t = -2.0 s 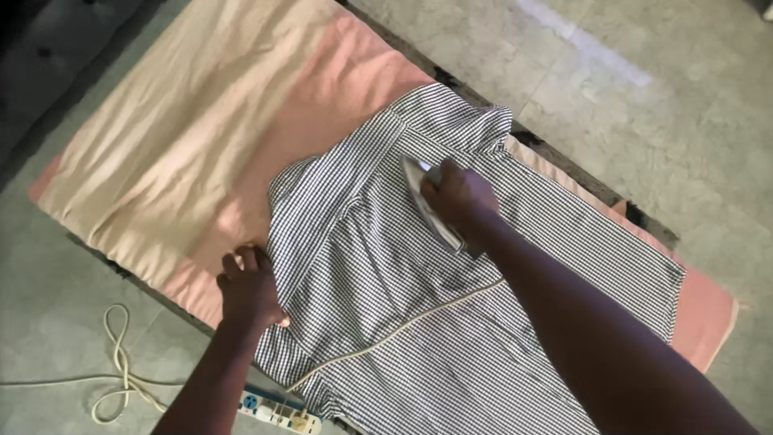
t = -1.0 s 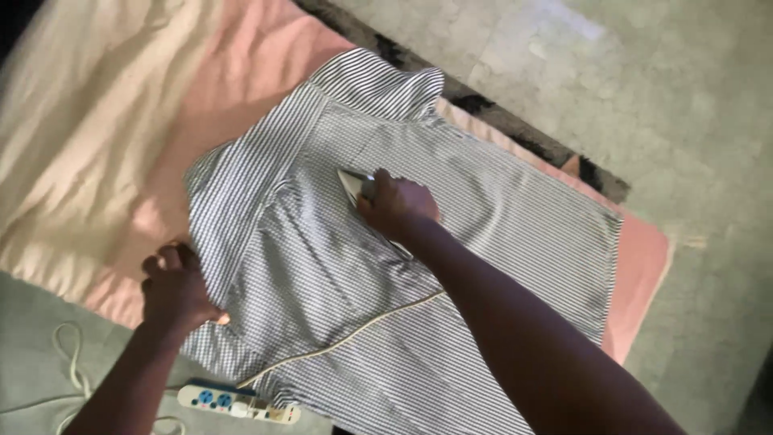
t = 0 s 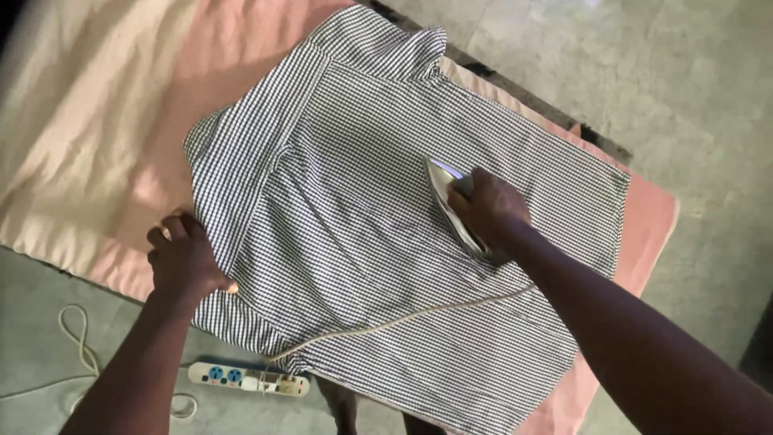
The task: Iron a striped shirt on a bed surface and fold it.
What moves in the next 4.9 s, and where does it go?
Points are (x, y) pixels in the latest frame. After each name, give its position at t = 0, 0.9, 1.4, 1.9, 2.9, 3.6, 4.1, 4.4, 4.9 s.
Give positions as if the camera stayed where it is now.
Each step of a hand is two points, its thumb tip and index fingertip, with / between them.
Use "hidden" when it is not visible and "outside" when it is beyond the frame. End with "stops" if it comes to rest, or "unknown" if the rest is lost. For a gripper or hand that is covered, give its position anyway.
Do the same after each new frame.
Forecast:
grey clothes iron: (465, 209) (343, 339) (290, 375) (296, 396) outside outside outside outside outside
left hand: (234, 286)/(180, 216) (205, 275)/(201, 272) (223, 285)/(190, 271) (227, 327)/(209, 295) (34, 354)/(12, 346) (30, 325)/(0, 315) (28, 228)/(12, 218) (65, 233)/(38, 215) (167, 251)/(145, 236)
right hand: (449, 197)/(474, 189) (384, 279)/(409, 273) (349, 301)/(372, 296) (360, 317)/(378, 317) (52, 314)/(74, 304) (81, 350)/(28, 305) (147, 222)/(136, 182) (241, 200)/(246, 186) (347, 234)/(347, 226)

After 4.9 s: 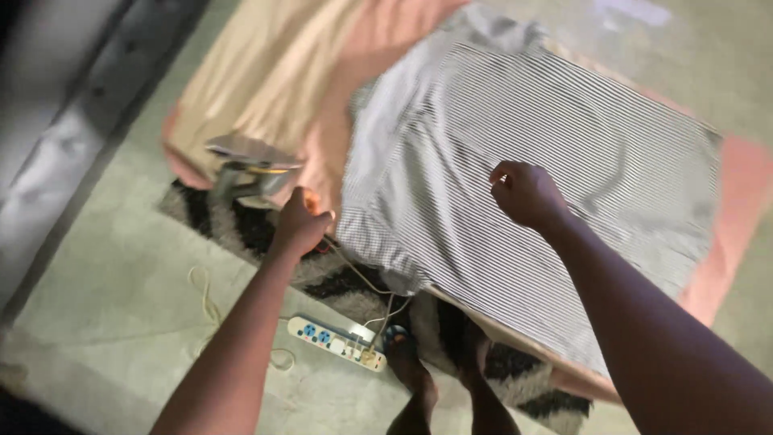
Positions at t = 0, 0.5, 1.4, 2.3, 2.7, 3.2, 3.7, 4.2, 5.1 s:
striped shirt: (525, 187) (525, 187) (585, 220) (596, 171) (574, 164) (557, 173) (529, 161) (540, 163) (541, 163)
left hand: (325, 215)/(309, 201) (368, 223)/(353, 205) (353, 242)/(342, 231) (396, 131)/(404, 124) (417, 141)/(402, 112) (370, 189)/(377, 177) (334, 157)/(325, 148) (338, 170)/(317, 159) (444, 184)/(417, 145)
right hand: (500, 186)/(494, 183) (621, 294)/(621, 289) (632, 349)/(636, 344) (715, 298)/(696, 282) (676, 273)/(679, 283) (652, 320)/(662, 329) (638, 323)/(642, 335) (648, 348)/(657, 360) (596, 270)/(617, 244)

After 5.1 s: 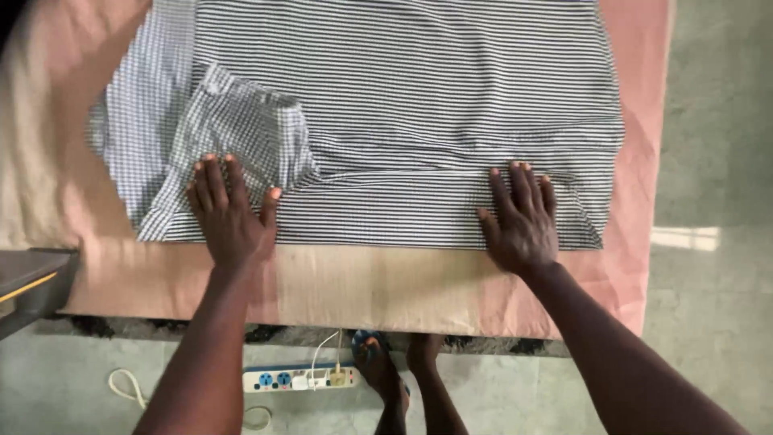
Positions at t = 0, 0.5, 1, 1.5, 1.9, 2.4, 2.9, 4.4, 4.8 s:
grey clothes iron: (30, 284) (30, 284) (30, 284) (30, 284) (30, 284) outside (181, 296) (154, 271) (238, 253)
left hand: (275, 191)/(228, 153) (301, 181)/(248, 156) (295, 185)/(249, 155) (295, 189)/(258, 154) (184, 278)/(174, 281) outside (181, 254)/(179, 272) (170, 303)/(154, 286) (199, 286)/(180, 265)
right hand: (482, 209)/(497, 168) (441, 198)/(452, 158) (445, 198)/(453, 156) (454, 204)/(458, 165) (361, 183)/(364, 154) (224, 295)/(230, 288) (202, 303)/(196, 274) (143, 269)/(160, 244) (224, 253)/(234, 232)

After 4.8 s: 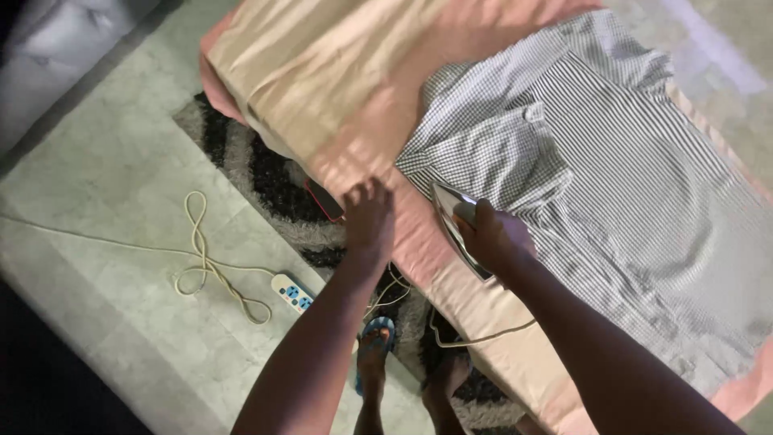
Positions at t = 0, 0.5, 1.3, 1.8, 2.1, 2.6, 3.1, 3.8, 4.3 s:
grey clothes iron: (465, 230) (486, 225) (548, 287) (509, 271) (550, 291) (563, 298) (592, 334) (668, 385) (696, 392)
left hand: (383, 218)/(381, 191) (425, 209)/(431, 186) (467, 229)/(461, 217) (450, 232)/(455, 220) (462, 240)/(459, 237) (447, 260)/(453, 231) (458, 273)/(453, 262) (544, 305)/(539, 298) (535, 336)/(531, 289)
right hand: (459, 223)/(475, 214) (480, 209)/(494, 207) (543, 279)/(553, 284) (495, 274)/(508, 263) (544, 277)/(559, 283) (560, 287)/(569, 292) (597, 321)/(592, 319) (671, 373)/(667, 375) (690, 382)/(704, 382)

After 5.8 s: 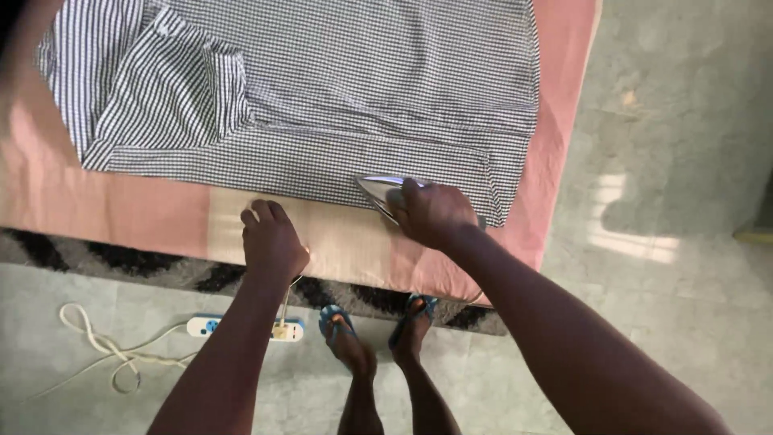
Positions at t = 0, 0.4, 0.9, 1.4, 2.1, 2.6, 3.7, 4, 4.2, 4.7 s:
grey clothes iron: (405, 203) (452, 207) (333, 188) (430, 209) (470, 193) (470, 192) (471, 205) (467, 199) (458, 200) (417, 198)
left hand: (302, 243)/(265, 201) (294, 243)/(254, 200) (292, 249)/(255, 203) (287, 246)/(256, 203) (288, 243)/(257, 198) (286, 241)/(253, 196) (289, 237)/(255, 192) (293, 242)/(256, 193) (291, 241)/(254, 192) (289, 237)/(256, 194)
right hand: (393, 205)/(406, 193) (443, 203)/(465, 196) (311, 191)/(338, 181) (421, 204)/(435, 197) (465, 165)/(483, 166) (463, 171)/(489, 167) (467, 201)/(480, 190) (456, 197)/(476, 187) (446, 197)/(468, 188) (403, 187)/(423, 181)

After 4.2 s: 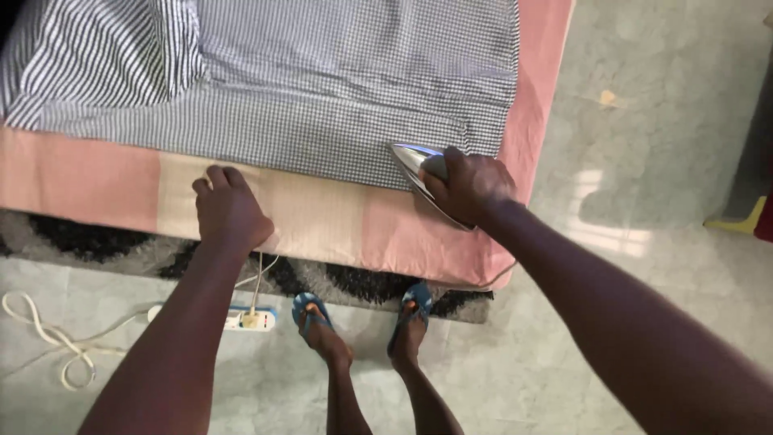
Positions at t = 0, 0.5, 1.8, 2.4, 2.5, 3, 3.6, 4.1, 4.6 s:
grey clothes iron: (435, 181) (393, 178) (391, 160) (466, 197) (462, 198) (382, 179) (343, 177) (347, 189) (190, 189)
left hand: (260, 225)/(220, 171) (258, 221)/(222, 173) (258, 224)/(223, 174) (259, 224)/(223, 173) (259, 222)/(223, 174) (255, 225)/(215, 177) (248, 223)/(206, 183) (238, 239)/(198, 195) (60, 240)/outside
right hand: (423, 177)/(445, 169) (378, 165)/(400, 161) (380, 141)/(394, 141) (456, 187)/(481, 187) (453, 188)/(475, 184) (363, 160)/(387, 160) (319, 170)/(343, 186) (328, 178)/(360, 173) (161, 183)/(200, 169)

